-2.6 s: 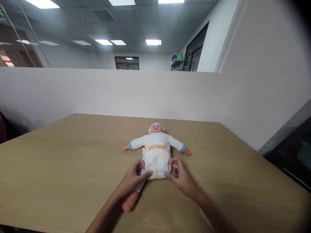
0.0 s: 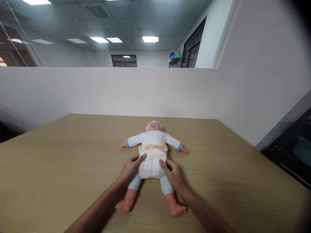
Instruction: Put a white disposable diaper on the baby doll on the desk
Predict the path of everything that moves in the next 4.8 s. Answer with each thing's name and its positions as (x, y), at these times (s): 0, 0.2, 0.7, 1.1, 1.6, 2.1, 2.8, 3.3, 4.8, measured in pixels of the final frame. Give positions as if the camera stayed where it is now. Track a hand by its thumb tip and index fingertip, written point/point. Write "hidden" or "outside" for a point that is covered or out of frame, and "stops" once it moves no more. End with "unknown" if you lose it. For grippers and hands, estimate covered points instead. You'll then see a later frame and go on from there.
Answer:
left hand: (147, 155)/(150, 156) (147, 156)/(150, 155) (146, 158)/(150, 159) (146, 161)/(151, 159) (147, 182)/(151, 164) (148, 174)/(153, 161) (150, 181)/(151, 173) (149, 175)/(153, 163) (148, 176)/(152, 167)
right hand: (160, 161)/(158, 165) (160, 161)/(157, 164) (160, 164)/(158, 165) (159, 168)/(157, 163) (155, 181)/(159, 174) (158, 176)/(157, 166) (157, 179)/(158, 168) (158, 176)/(159, 169) (158, 176)/(159, 173)

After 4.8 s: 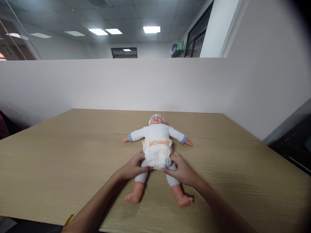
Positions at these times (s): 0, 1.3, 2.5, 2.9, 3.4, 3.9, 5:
baby doll in white outfit: (157, 141) (157, 141) (157, 141) (157, 141) (157, 141) (158, 142) (179, 186)
left hand: (152, 168)/(156, 159) (154, 162)/(155, 160) (148, 157)/(153, 156) (146, 153)/(148, 157) (136, 143)/(136, 150) (142, 137)/(139, 131) (139, 204)/(141, 179)
right hand: (163, 168)/(164, 165) (162, 161)/(160, 159) (165, 162)/(161, 155) (171, 158)/(166, 156) (184, 144)/(184, 148) (178, 141)/(179, 133) (190, 161)/(183, 154)

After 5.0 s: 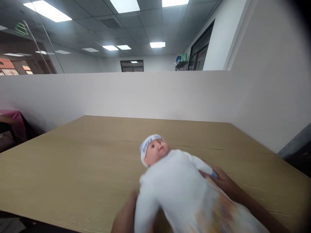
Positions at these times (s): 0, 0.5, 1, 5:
baby doll in white outfit: (190, 197) outside outside outside

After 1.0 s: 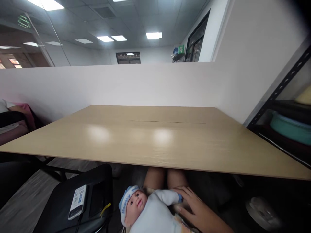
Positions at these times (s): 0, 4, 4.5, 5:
baby doll in white outfit: (158, 219) (145, 231) outside outside
white disposable diaper: (181, 225) hidden (191, 220) (185, 213)
left hand: (154, 205)/(160, 196) outside outside/(157, 232) outside

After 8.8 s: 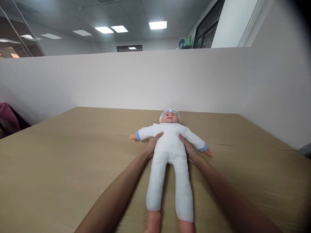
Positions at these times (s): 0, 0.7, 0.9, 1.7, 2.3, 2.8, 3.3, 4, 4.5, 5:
baby doll in white outfit: (170, 149) (169, 143) (169, 142) (170, 138) stops
left hand: (163, 132)/(165, 130) (162, 128)/(167, 129) (162, 128)/(167, 129) (163, 129)/(166, 127) (163, 128)/(165, 128) (163, 128)/(165, 128) (161, 134)/(163, 131) (155, 230)/(152, 204) unknown
right hand: (178, 134)/(174, 134) (177, 133)/(175, 132) (177, 133)/(175, 131) (177, 134)/(177, 131) (175, 137)/(177, 126) (175, 137)/(176, 129) (179, 138)/(178, 133) (203, 222)/(197, 206) outside unknown

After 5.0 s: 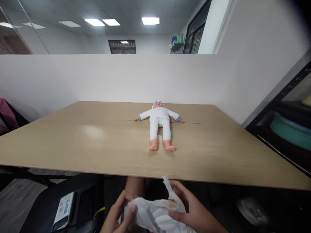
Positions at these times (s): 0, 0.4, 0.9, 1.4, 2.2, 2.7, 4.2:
baby doll in white outfit: (159, 119) (159, 119) (159, 119) (159, 119) (160, 118) (159, 109) (158, 111)
white disposable diaper: (155, 216) (158, 169) (159, 161) (157, 166) (157, 156) (156, 147) (157, 135)
right hand: (170, 213)/(166, 183) (178, 153)/(182, 159) (160, 167)/(161, 152) (153, 178)/(150, 160) (154, 166)/(151, 152) (153, 146)/(151, 136) (153, 130)/(152, 126)

